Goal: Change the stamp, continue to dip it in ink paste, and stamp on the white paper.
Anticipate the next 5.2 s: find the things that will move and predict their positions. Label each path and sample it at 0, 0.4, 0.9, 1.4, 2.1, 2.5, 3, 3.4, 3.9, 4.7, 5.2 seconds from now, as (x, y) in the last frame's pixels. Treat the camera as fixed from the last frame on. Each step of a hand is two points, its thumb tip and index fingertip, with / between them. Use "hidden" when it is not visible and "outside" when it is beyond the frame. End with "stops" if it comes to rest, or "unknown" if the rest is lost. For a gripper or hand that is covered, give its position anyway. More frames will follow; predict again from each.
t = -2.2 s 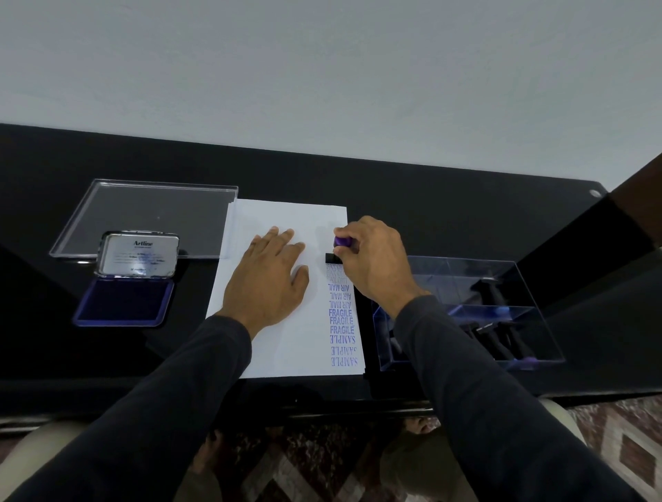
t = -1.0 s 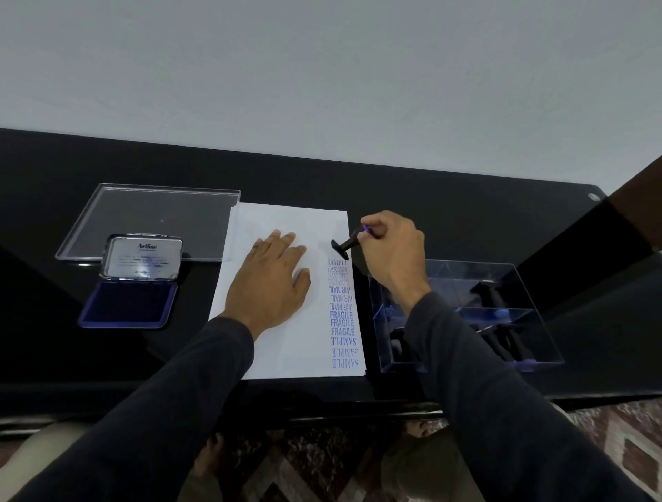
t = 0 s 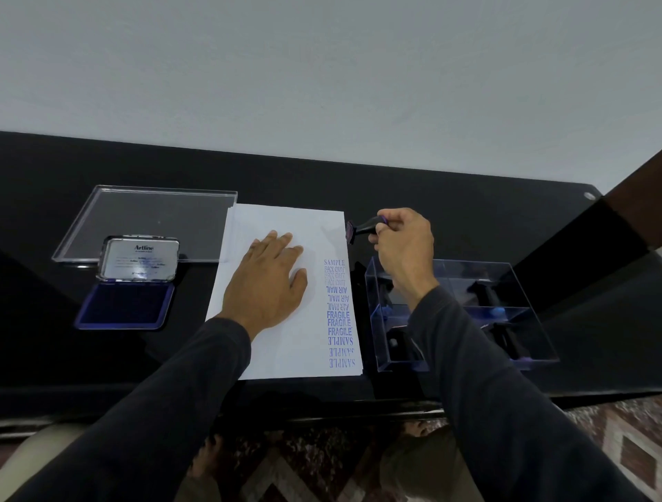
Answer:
black rubber stamp with purple top: (365, 228) (366, 227) (363, 221) (274, 235) (119, 273) (112, 288) (102, 293) (103, 297) (102, 294) stops
left hand: (302, 267)/(296, 243) (302, 267)/(297, 244) (302, 267)/(297, 242) (222, 274)/(216, 245) (78, 321)/(62, 286) (68, 323)/(64, 293) (65, 330)/(67, 301) (69, 329)/(66, 299) stops
right hand: (381, 226)/(377, 214) (382, 224)/(380, 212) (380, 222)/(379, 202) (294, 231)/(292, 221) (119, 266)/(119, 244) (98, 283)/(98, 265) (89, 285)/(96, 278) (90, 291)/(92, 275) (92, 284)/(99, 274) (89, 284)/(99, 277) (88, 286)/(95, 270)

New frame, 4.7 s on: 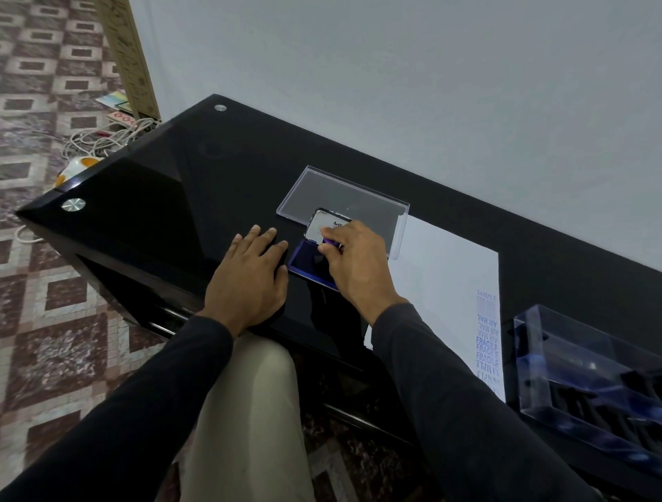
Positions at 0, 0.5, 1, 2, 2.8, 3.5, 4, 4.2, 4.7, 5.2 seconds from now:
black rubber stamp with purple top: (326, 249) (325, 248) (325, 247) (325, 249) (326, 250) (325, 251) (359, 246) (403, 252) (523, 282) (526, 280)
left hand: (283, 267)/(281, 242) (283, 265)/(281, 241) (283, 267)/(281, 242) (284, 267)/(282, 241) (283, 266)/(281, 241) (284, 266)/(282, 241) (299, 259)/(296, 232) (340, 261)/(334, 237) (452, 285)/(448, 258) (472, 288)/(464, 264)
right hand: (325, 240)/(326, 237) (323, 241)/(325, 230) (323, 238)/(327, 229) (324, 239)/(327, 236) (324, 242)/(325, 234) (324, 245)/(327, 240) (355, 242)/(356, 224) (399, 250)/(400, 230) (522, 278)/(528, 261) (528, 275)/(531, 261)

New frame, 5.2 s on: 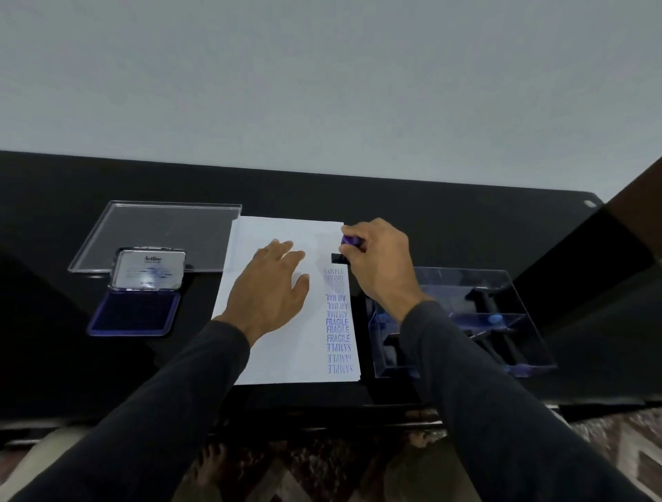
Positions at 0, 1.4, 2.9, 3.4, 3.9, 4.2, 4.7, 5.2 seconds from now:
right hand: (345, 243)/(347, 227) (331, 245)/(336, 229) (332, 251)/(335, 239) (332, 244)/(336, 228) (331, 249)/(335, 240) (331, 247)/(334, 233) stops

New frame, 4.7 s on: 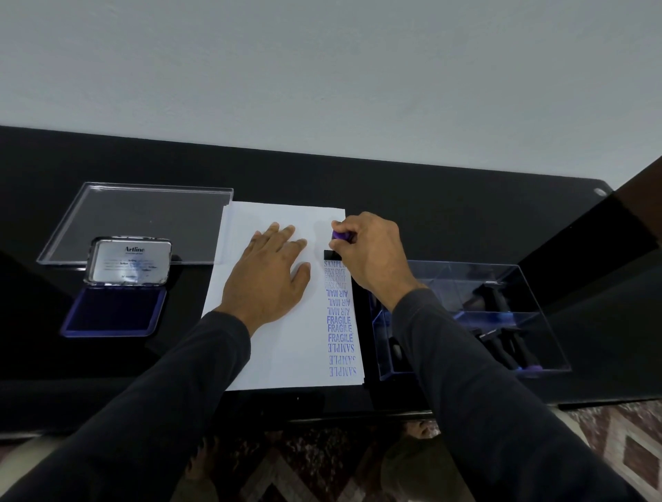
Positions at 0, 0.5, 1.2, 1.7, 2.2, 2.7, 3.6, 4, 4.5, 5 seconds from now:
black rubber stamp with purple top: (338, 243) (338, 243) (373, 217) (373, 221) (373, 221) (357, 224) (156, 271) (113, 288) (93, 297) (90, 300)
left hand: (307, 261)/(300, 237) (307, 261)/(300, 237) (306, 259)/(300, 236) (307, 261)/(300, 237) (307, 260)/(300, 236) (299, 258)/(291, 231) (87, 324)/(64, 285) (58, 343)/(44, 306) (65, 343)/(51, 311) (61, 343)/(50, 311)
right hand: (333, 239)/(337, 221) (334, 239)/(339, 222) (384, 217)/(385, 210) (387, 219)/(389, 211) (388, 219)/(391, 209) (372, 221)/(375, 211) (168, 262)/(173, 249) (105, 291)/(105, 267) (83, 298)/(77, 273) (84, 300)/(79, 278)

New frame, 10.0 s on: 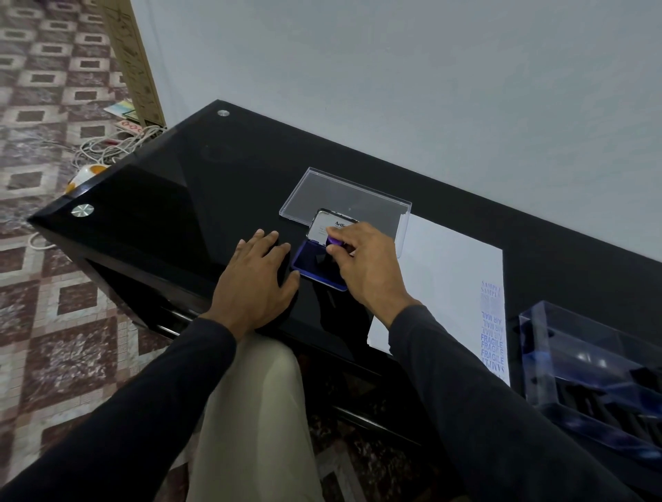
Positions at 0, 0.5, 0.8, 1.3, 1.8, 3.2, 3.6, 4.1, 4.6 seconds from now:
black rubber stamp with purple top: (331, 248) (421, 259) (495, 272) (526, 269) (512, 268) (504, 269) stops
left hand: (297, 271)/(286, 242) (379, 269)/(370, 241) (442, 279)/(434, 249) (479, 279)/(471, 252) (472, 277)/(466, 255) stops
right hand: (332, 245)/(333, 228) (421, 257)/(423, 238) (494, 268)/(499, 253) (526, 266)/(529, 252) (513, 263)/(517, 249) (504, 265)/(506, 255) (504, 264)/(505, 256) (504, 264)/(505, 258) (505, 267)/(506, 262)

